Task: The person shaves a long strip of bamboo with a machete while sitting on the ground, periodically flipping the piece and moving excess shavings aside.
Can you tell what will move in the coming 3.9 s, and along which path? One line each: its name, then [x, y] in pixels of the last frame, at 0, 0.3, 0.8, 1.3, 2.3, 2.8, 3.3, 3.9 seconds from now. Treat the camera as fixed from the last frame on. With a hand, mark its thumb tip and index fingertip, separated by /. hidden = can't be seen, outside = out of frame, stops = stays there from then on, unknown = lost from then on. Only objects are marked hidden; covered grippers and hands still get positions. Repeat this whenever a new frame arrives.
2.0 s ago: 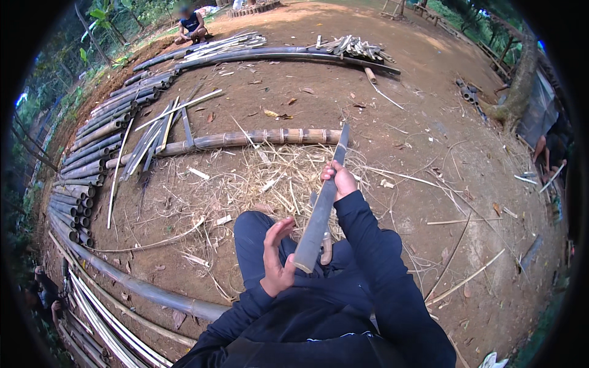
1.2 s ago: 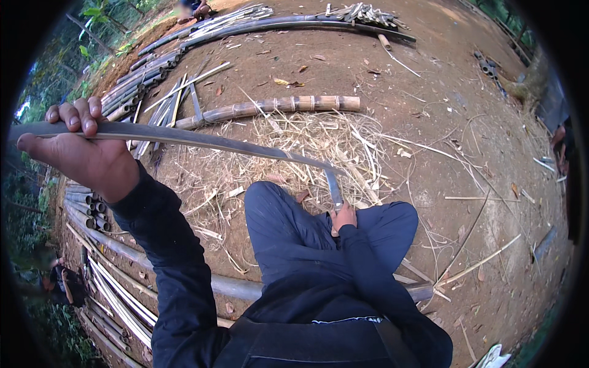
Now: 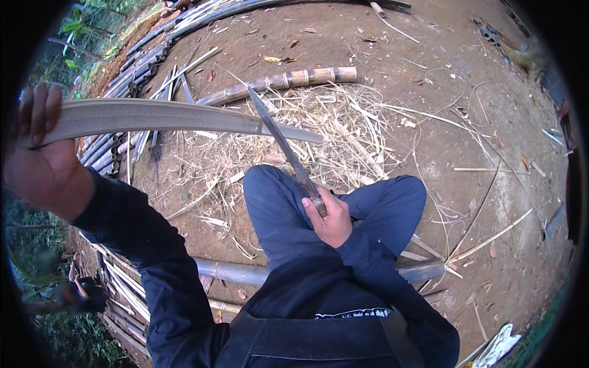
long flat bamboo strip: [184, 117] [202, 129] [208, 161] [204, 170] [212, 179] [215, 174] [215, 179] [180, 107]
machete with wooden handle: [289, 152] [236, 165] [274, 159] [305, 153] [298, 163] [323, 153] [330, 160] [331, 172]
right hand: [306, 201]/[312, 185] [277, 207]/[277, 185] [299, 182]/[301, 177] [314, 178]/[317, 177] [320, 173]/[326, 171] [332, 167]/[335, 166] [337, 173]/[342, 170] [337, 196]/[344, 201]

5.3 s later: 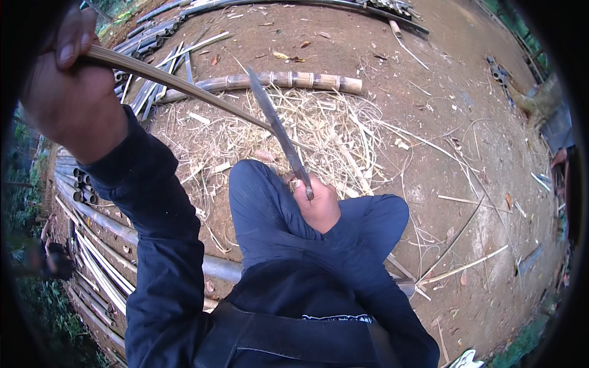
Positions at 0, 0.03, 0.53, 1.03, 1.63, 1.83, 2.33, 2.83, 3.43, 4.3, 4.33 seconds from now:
long flat bamboo strip: hidden hidden hidden [197, 127] [128, 121] [144, 116] [114, 132] [182, 166] [262, 49] [221, 158] [224, 155]
machete with wooden handle: [283, 136] [273, 136] [275, 152] [294, 158] [321, 169] [320, 175] stops
right hand: [298, 184]/[299, 183] [294, 187]/[295, 184] [296, 183]/[300, 184] [308, 183]/[312, 184] [316, 173]/[336, 154] [299, 173]/[307, 148] [292, 176]/[296, 173] [344, 195]/[348, 194] [354, 158]/[347, 168] [249, 141]/[236, 150] [249, 139]/[235, 149]

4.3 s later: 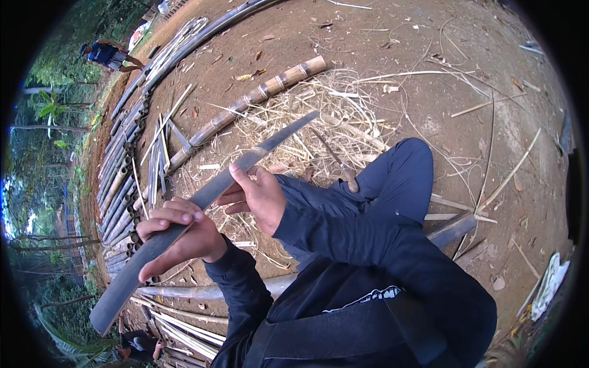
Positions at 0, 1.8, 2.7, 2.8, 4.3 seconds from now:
long flat bamboo strip: [216, 187] [306, 138] [245, 165] [243, 168] [215, 180]
machete with wooden handle: [334, 157] [328, 151] [336, 137] [334, 136] [341, 133]
left hand: [146, 287]/[164, 223] [93, 184]/[120, 187] [143, 213]/[159, 210] [143, 214]/[159, 212] [135, 233]/[152, 228]
right hand: [235, 164]/[232, 177] [330, 181]/[335, 188] [339, 160]/[346, 164] [337, 159]/[344, 163] [346, 150]/[354, 154]

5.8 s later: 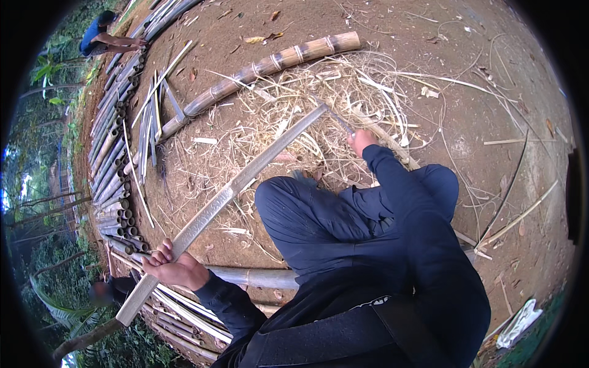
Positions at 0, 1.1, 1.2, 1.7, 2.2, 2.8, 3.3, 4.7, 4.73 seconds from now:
long flat bamboo strip: [225, 195] [221, 203] [223, 202] [230, 192] [234, 208] [237, 215] [238, 217] [309, 178] [308, 176]
machete with wooden handle: [339, 121] [317, 161] [307, 152] [351, 128] [317, 154] [342, 145] [360, 137] [375, 158] [377, 161]
left hand: [141, 259]/[158, 267] [100, 256]/[131, 267] [102, 257]/[132, 268] [115, 249]/[140, 261] [141, 266]/[160, 276] [146, 271]/[167, 282] [148, 274]/[168, 283] [186, 237]/[199, 246] [191, 233]/[203, 242]
right hand: [343, 139]/[351, 141] [335, 182]/[345, 181] [335, 170]/[343, 170] [358, 149]/[365, 154] [349, 165]/[355, 164] [363, 149]/[370, 149] [375, 151]/[382, 150] [398, 175]/[400, 173] [400, 180]/[403, 179]

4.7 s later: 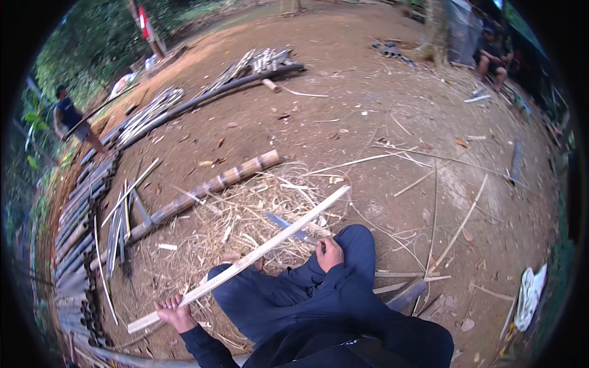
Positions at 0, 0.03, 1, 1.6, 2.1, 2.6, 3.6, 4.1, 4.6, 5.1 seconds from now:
long flat bamboo strip: [250, 259] [250, 258] [241, 280] [247, 279] [170, 309] [147, 284] [145, 215] [140, 250] [137, 253] [119, 266]
left hand: [153, 302]/[165, 308] [158, 300]/[168, 307] [194, 287]/[209, 290] [205, 287]/[216, 285] [85, 352]/[81, 325] [49, 308]/[68, 281] [82, 204]/[113, 190] [80, 259]/[108, 233] [82, 255]/[107, 237] [85, 265]/[102, 255]
right hand: [320, 243]/[322, 242] [322, 246]/[324, 244] [328, 253]/[337, 235] [300, 247]/[305, 238] [219, 283]/[222, 267] [244, 271]/[247, 250] [312, 242]/[317, 231] [312, 242]/[316, 232] [311, 244]/[315, 237] [310, 243]/[314, 238]

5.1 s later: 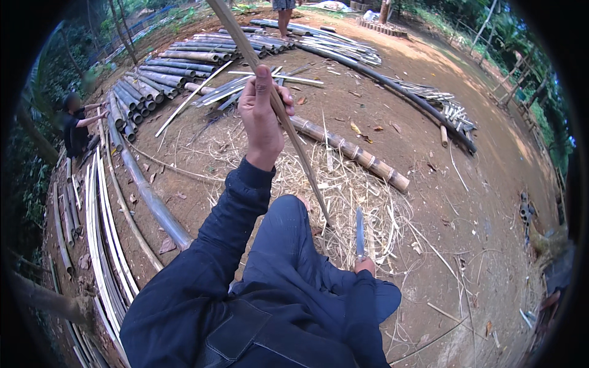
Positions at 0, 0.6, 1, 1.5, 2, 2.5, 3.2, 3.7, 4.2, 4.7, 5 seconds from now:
long flat bamboo strip: [281, 112] [259, 156] [271, 194] [301, 141] [359, 139] [343, 190] [334, 207] [340, 174] [361, 202] [381, 235] [375, 235]
left hand: [257, 72]/[273, 87] [171, 105]/[208, 112] [183, 165]/[203, 166] [237, 255]/[237, 259] [228, 274]/[209, 271] [228, 277]/[208, 275] [225, 255]/[214, 258] [321, 148]/[329, 161] [346, 176]/[352, 185] [336, 227]/[335, 217] [324, 232]/[321, 222]
right hand: [357, 260]/[362, 261] [364, 254]/[376, 249] [375, 263]/[379, 272] [402, 262]/[408, 272] [406, 263]/[415, 271] [425, 227]/[434, 224] [392, 249]/[398, 250] [373, 247]/[374, 248] [403, 255]/[409, 252] [370, 265]/[373, 261] [356, 272]/[360, 260]

